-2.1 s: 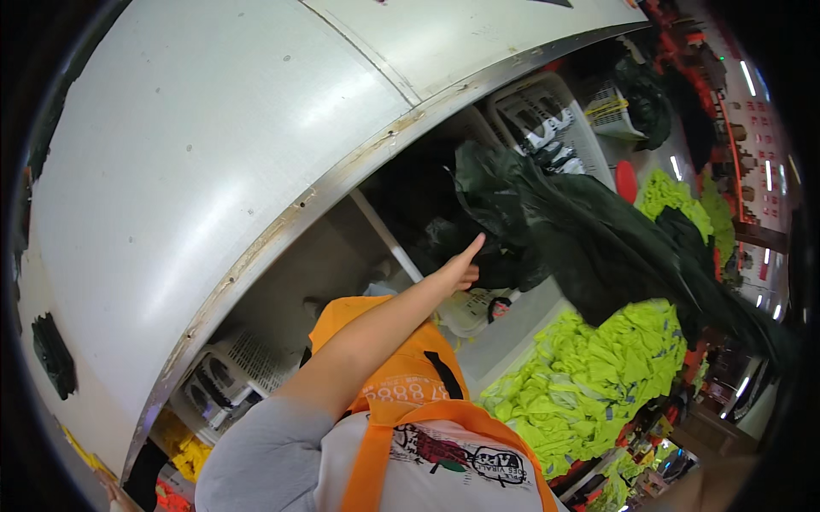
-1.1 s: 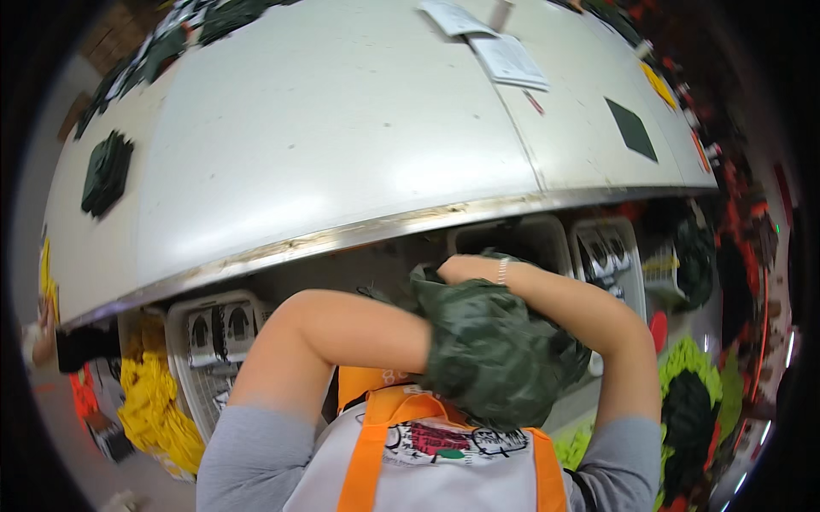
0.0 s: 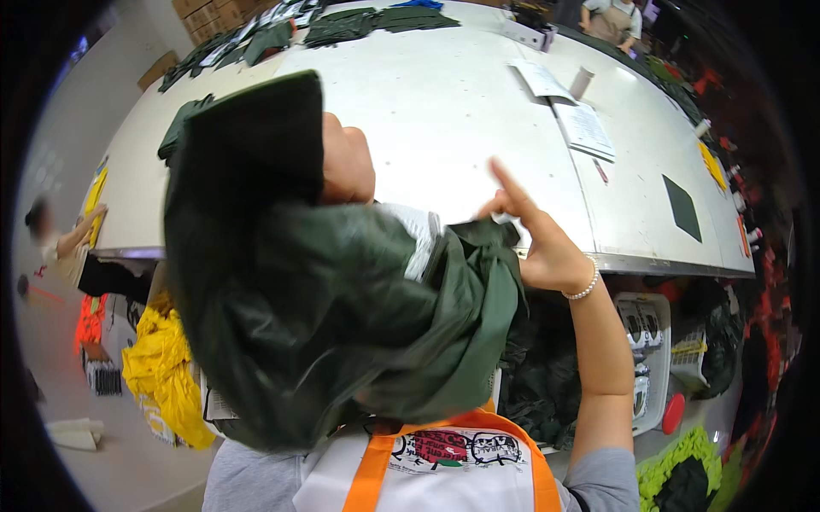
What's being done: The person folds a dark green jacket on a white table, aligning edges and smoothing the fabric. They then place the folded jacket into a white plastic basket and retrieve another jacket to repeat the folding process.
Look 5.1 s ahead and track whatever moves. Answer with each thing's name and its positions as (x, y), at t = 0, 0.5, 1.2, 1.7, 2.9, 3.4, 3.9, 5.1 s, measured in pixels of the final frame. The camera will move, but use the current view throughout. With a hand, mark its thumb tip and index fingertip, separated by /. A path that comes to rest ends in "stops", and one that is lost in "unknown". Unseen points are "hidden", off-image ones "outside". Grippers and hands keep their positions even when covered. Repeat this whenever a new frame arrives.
dark green jacket: (333, 294) (317, 244) (238, 161) (403, 179) (374, 171) (378, 165) (394, 175) (385, 180)
left hand: (241, 150)/(276, 151) (78, 229)/(85, 187) (72, 155)/(71, 158) (324, 120)/(316, 124) (374, 175)/(382, 176) (342, 149)/(336, 139) (324, 156)/(322, 147) (389, 163)/(385, 157)
right hand: (508, 256)/(485, 187) (593, 154)/(598, 138) (715, 93)/(708, 86) (466, 113)/(482, 125) (409, 157)/(406, 157) (446, 169)/(430, 163) (476, 174)/(466, 156) (472, 131)/(475, 142)

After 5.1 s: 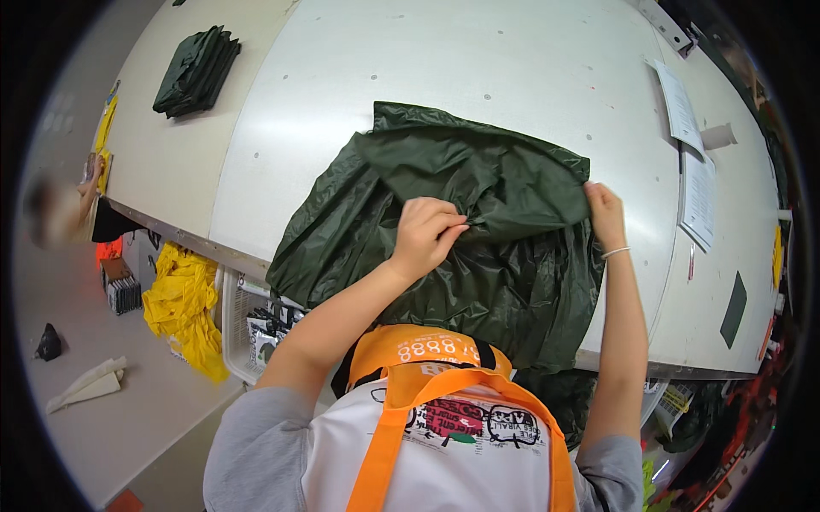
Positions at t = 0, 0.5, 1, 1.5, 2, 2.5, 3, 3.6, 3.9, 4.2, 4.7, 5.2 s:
dark green jacket: (448, 237) (449, 236) (459, 237) (462, 236) (495, 236) (492, 226) (497, 220) (500, 219) (500, 217) (507, 222) (457, 228) (445, 228)
pink-handled thread snips: (691, 264) (691, 264) (691, 264) (691, 264) (691, 264) (689, 250) (590, 186) (585, 178) (584, 175) (648, 230) (655, 260) (655, 260)
left hand: (461, 230)/(458, 225) (401, 176)/(393, 152) (411, 140)/(395, 143) (448, 215)/(454, 188) (508, 214)/(508, 195) (563, 185)/(554, 166) (571, 179)/(567, 174) (567, 169)/(562, 167) (566, 167)/(563, 166) (453, 141)/(451, 130) (352, 148)/(357, 152) (369, 133)/(369, 136)
right hand: (588, 184)/(584, 196) (473, 255)/(483, 254) (481, 248)/(482, 243) (463, 289)/(471, 287) (650, 232)/(651, 226) (684, 255)/(689, 251) (583, 191)/(591, 186) (580, 184)/(587, 180) (582, 183)/(588, 180) (642, 229)/(649, 227) (438, 253)/(444, 214) (457, 269)/(465, 238)

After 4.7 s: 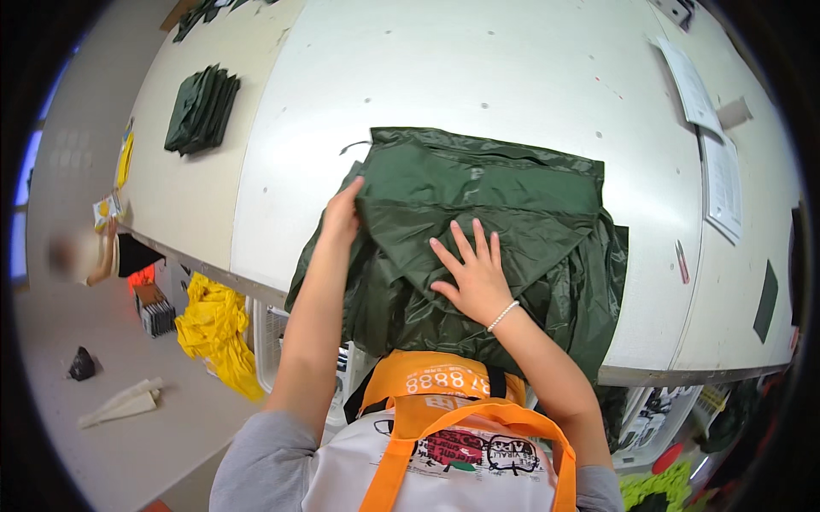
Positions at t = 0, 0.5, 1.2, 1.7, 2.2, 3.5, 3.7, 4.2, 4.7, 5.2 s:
dark green jacket: (468, 250) (456, 250) (450, 244) (447, 241) (432, 247) (440, 252) (439, 251) (435, 247) stops
pink-handled thread snips: (682, 262) (682, 262) (681, 247) (639, 211) (428, 179) (406, 206) (415, 196) (412, 150) (403, 183) (398, 181)
left hand: (354, 179)/(361, 181) (369, 161)/(371, 163) (375, 158)/(381, 159) (403, 180)/(403, 172) (398, 194)/(394, 189) (404, 208)/(407, 212) (400, 207)/(397, 200) (389, 178)/(388, 170) (394, 187)/(392, 179) (399, 197)/(401, 189)
right hand: (445, 280)/(448, 240) (469, 293)/(475, 260) (680, 249)/(689, 246) (626, 222)/(636, 212) (447, 201)/(450, 190) (411, 214)/(413, 218) (420, 206)/(423, 210) (431, 159)/(447, 161) (417, 189)/(424, 195) (425, 195)/(436, 194)

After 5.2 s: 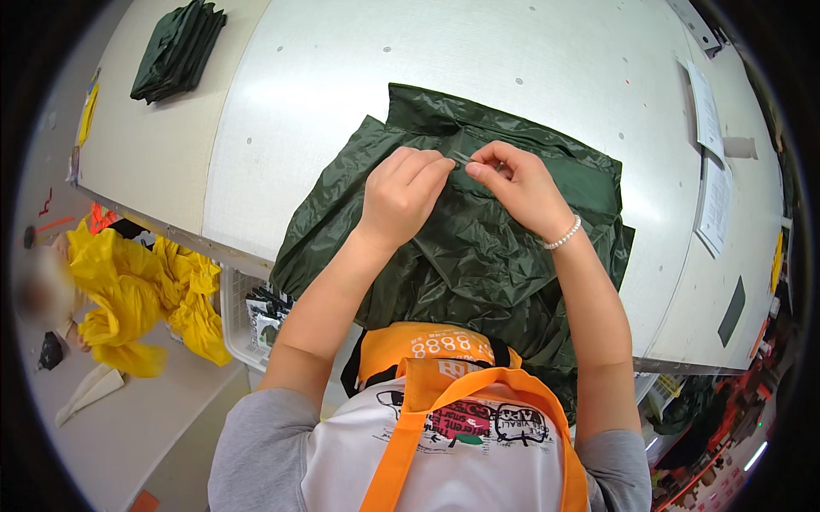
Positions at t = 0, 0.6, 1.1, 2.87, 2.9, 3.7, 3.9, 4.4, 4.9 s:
dark green jacket: (459, 228) (482, 223) (484, 231) (478, 227) (477, 229) (470, 220) (467, 219) (466, 220) (472, 224)
pink-handled thread snips: (479, 164) (646, 226) (652, 274) hidden hidden (502, 118) (469, 108) (470, 107) (647, 266)
left hand: (440, 170)/(448, 162) (394, 175)/(381, 138) (440, 181)/(433, 166) (446, 103)/(440, 107) (445, 104)/(439, 107) (442, 103)/(439, 102) (447, 102)/(444, 102) (442, 100)/(438, 99) (283, 214)/(288, 226)
right hand: (469, 171)/(476, 170) (639, 219)/(645, 223) (582, 229)/(585, 225) (625, 269)/(632, 264) (625, 268)/(632, 262) (499, 129)/(502, 120) (469, 119)/(473, 113) (469, 116)/(475, 113) (642, 265)/(649, 265)

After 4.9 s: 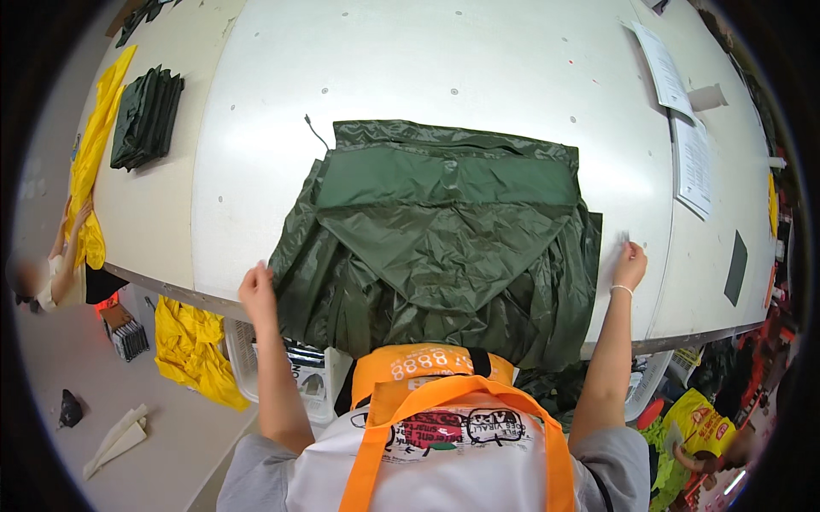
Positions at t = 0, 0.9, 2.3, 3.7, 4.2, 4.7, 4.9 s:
pink-handled thread snips: (628, 244) (619, 269) stops
left hand: (259, 263)/(266, 274) (336, 199)/(330, 189) (461, 255)/(479, 219) (442, 265)/(451, 249) (444, 231)/(442, 215) (445, 216)/(444, 206) (450, 228)/(457, 210)
right hand: (625, 244)/(632, 242) (544, 214)/(550, 208) (498, 246)/(493, 229) (475, 237)/(486, 224) (463, 222)/(469, 219) (461, 217)/(466, 211) (464, 204)/(472, 201)

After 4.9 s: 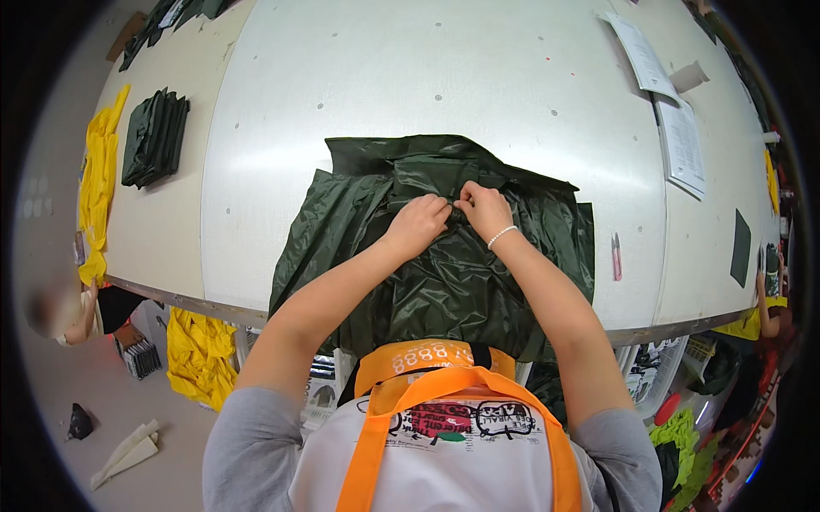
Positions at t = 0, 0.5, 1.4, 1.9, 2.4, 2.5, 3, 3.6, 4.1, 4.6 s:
left hand: (444, 226)/(450, 209) (445, 204)/(446, 187) (433, 153)/(422, 148) (417, 137)/(413, 132) (398, 139)/(400, 133) (395, 150)/(399, 144) (468, 198)/(466, 152) (500, 203)/(488, 158) (513, 214)/(505, 163) (520, 213)/(522, 167)
right hand: (457, 203)/(464, 200) (459, 186)/(467, 183) (440, 182)/(449, 166) (440, 176)/(448, 165) (442, 165)/(453, 167) (441, 160)/(454, 167) (477, 154)/(480, 143) (504, 168)/(491, 142) (518, 169)/(497, 143) (526, 177)/(522, 145)

